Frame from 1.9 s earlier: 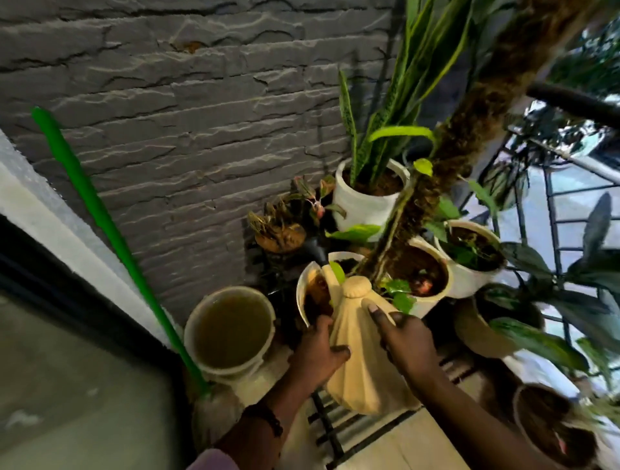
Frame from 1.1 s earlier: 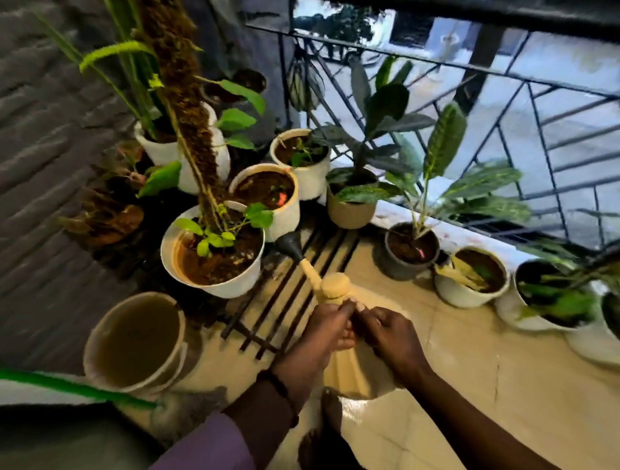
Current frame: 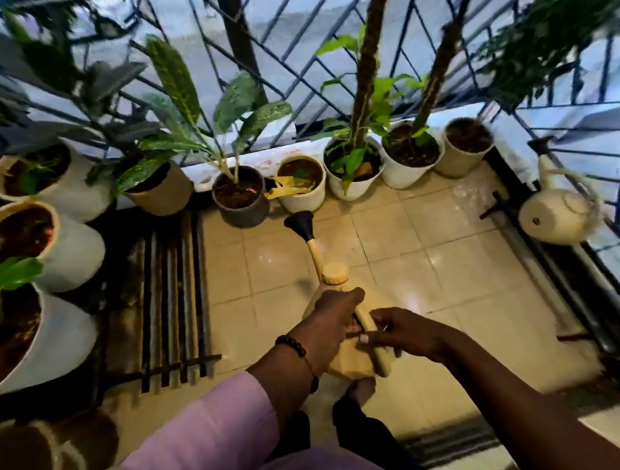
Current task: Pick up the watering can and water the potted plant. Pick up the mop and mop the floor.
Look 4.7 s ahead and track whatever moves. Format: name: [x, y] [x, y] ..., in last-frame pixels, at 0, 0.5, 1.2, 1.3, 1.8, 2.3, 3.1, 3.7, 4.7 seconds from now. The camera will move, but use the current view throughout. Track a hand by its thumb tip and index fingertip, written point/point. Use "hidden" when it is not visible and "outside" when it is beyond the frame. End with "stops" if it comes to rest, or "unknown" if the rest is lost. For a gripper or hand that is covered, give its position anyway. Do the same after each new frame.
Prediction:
ribbed beige watering can with black nozzle: [349, 322] [506, 296] [619, 258] outside outside outside outside outside outside
left hand: [363, 295]/[357, 299] [505, 286]/[503, 289] outside/[608, 275] outside outside outside outside outside outside/[597, 246]
right hand: [360, 338]/[360, 337] [498, 322]/[497, 315] outside/[615, 284] outside outside outside outside outside outside

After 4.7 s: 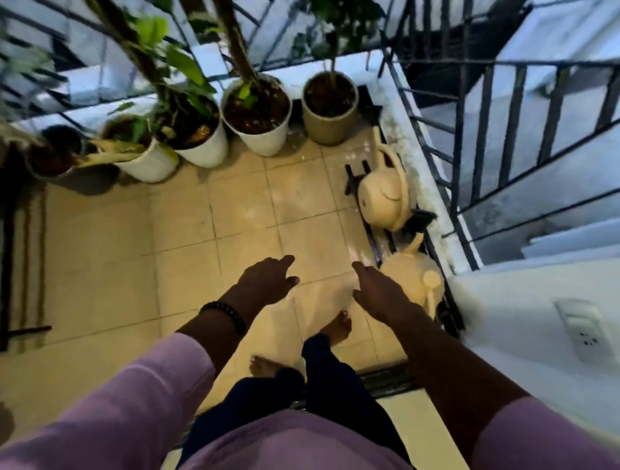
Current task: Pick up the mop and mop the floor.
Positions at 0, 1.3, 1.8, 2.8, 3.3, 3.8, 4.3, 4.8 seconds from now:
left hand: [296, 277]/[290, 256] outside outside outside outside outside outside outside
right hand: [352, 290]/[354, 265] [53, 262]/[62, 243] outside outside outside outside outside outside

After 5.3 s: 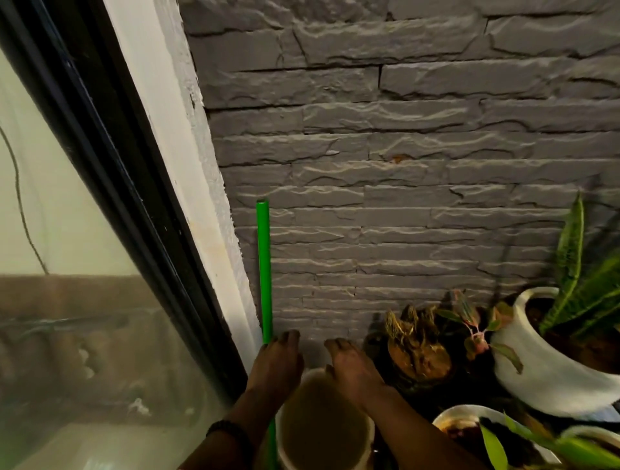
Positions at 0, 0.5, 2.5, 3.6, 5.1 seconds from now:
string mop with green handle: [267, 334] [268, 336] [280, 364] [271, 368] [381, 437]
left hand: [301, 350]/[299, 334] [280, 272]/[276, 256] [243, 281]/[222, 308] [227, 297]/[214, 324] outside
right hand: [329, 362]/[327, 337] [294, 301]/[302, 268] [234, 363]/[234, 367] [217, 374]/[212, 368] outside

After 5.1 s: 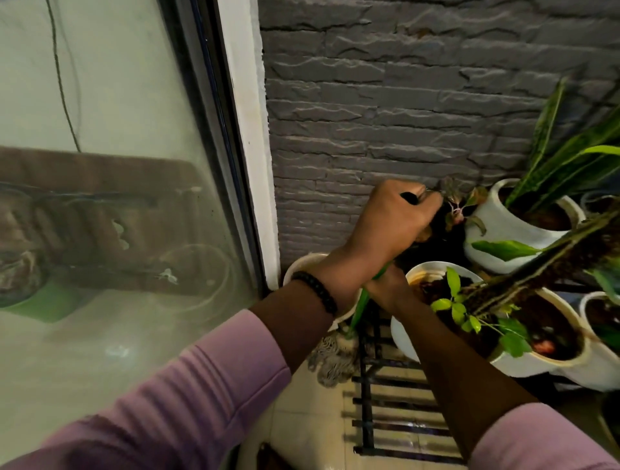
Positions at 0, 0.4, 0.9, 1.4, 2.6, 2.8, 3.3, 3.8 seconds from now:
string mop with green handle: [368, 289] [382, 356] [394, 366] [383, 401] outside outside outside outside
left hand: [430, 199]/[420, 218] [508, 224]/[500, 259] [474, 273]/[474, 311] [515, 298]/[505, 334] outside outside unknown
right hand: [357, 274]/[358, 277] [367, 321]/[369, 329] [369, 336]/[370, 333] [367, 346]/[370, 342] [372, 446]/[376, 435] outside outside outside

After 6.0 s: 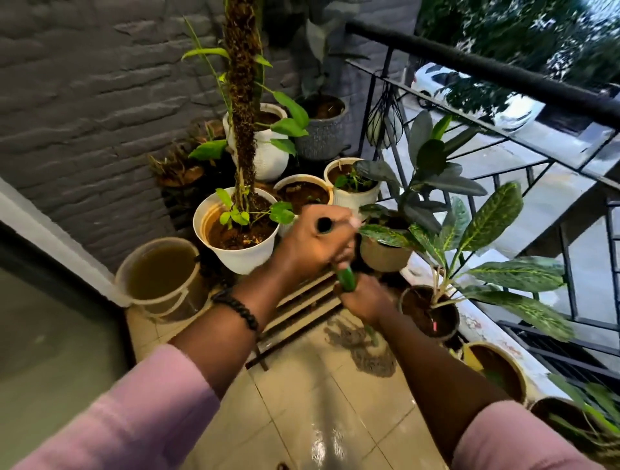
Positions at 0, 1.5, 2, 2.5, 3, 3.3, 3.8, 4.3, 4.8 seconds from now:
string mop with green handle: [349, 286] outside outside outside outside outside outside hidden hidden
left hand: [354, 217]/[341, 245] outside outside outside outside outside unknown
right hand: [339, 292]/[345, 292] outside outside outside outside outside outside outside outside

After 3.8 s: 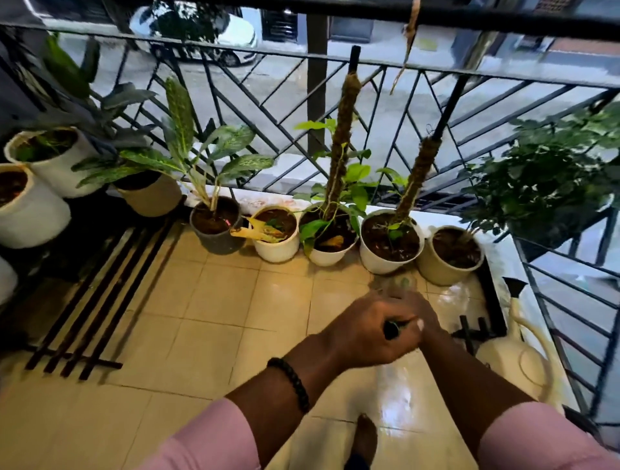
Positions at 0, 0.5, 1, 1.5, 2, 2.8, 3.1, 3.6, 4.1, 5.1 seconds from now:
string mop with green handle: [395, 305] [441, 250] [484, 249] [519, 254] [540, 269] [506, 408] [504, 413] outside outside outside
left hand: [413, 313]/[402, 329] [458, 205]/[448, 230] [489, 205]/[488, 231] [539, 213]/[534, 239] outside/[596, 240] [545, 387]/[523, 414] [546, 401]/[531, 431] [559, 415]/outside outside unknown
right hand: [391, 299]/[389, 302] [418, 247]/[422, 257] [458, 250]/[463, 266] [489, 259]/[490, 267] [495, 265]/[499, 272] [469, 382]/[481, 403] [470, 386]/[467, 388] [467, 424]/[471, 419] outside outside

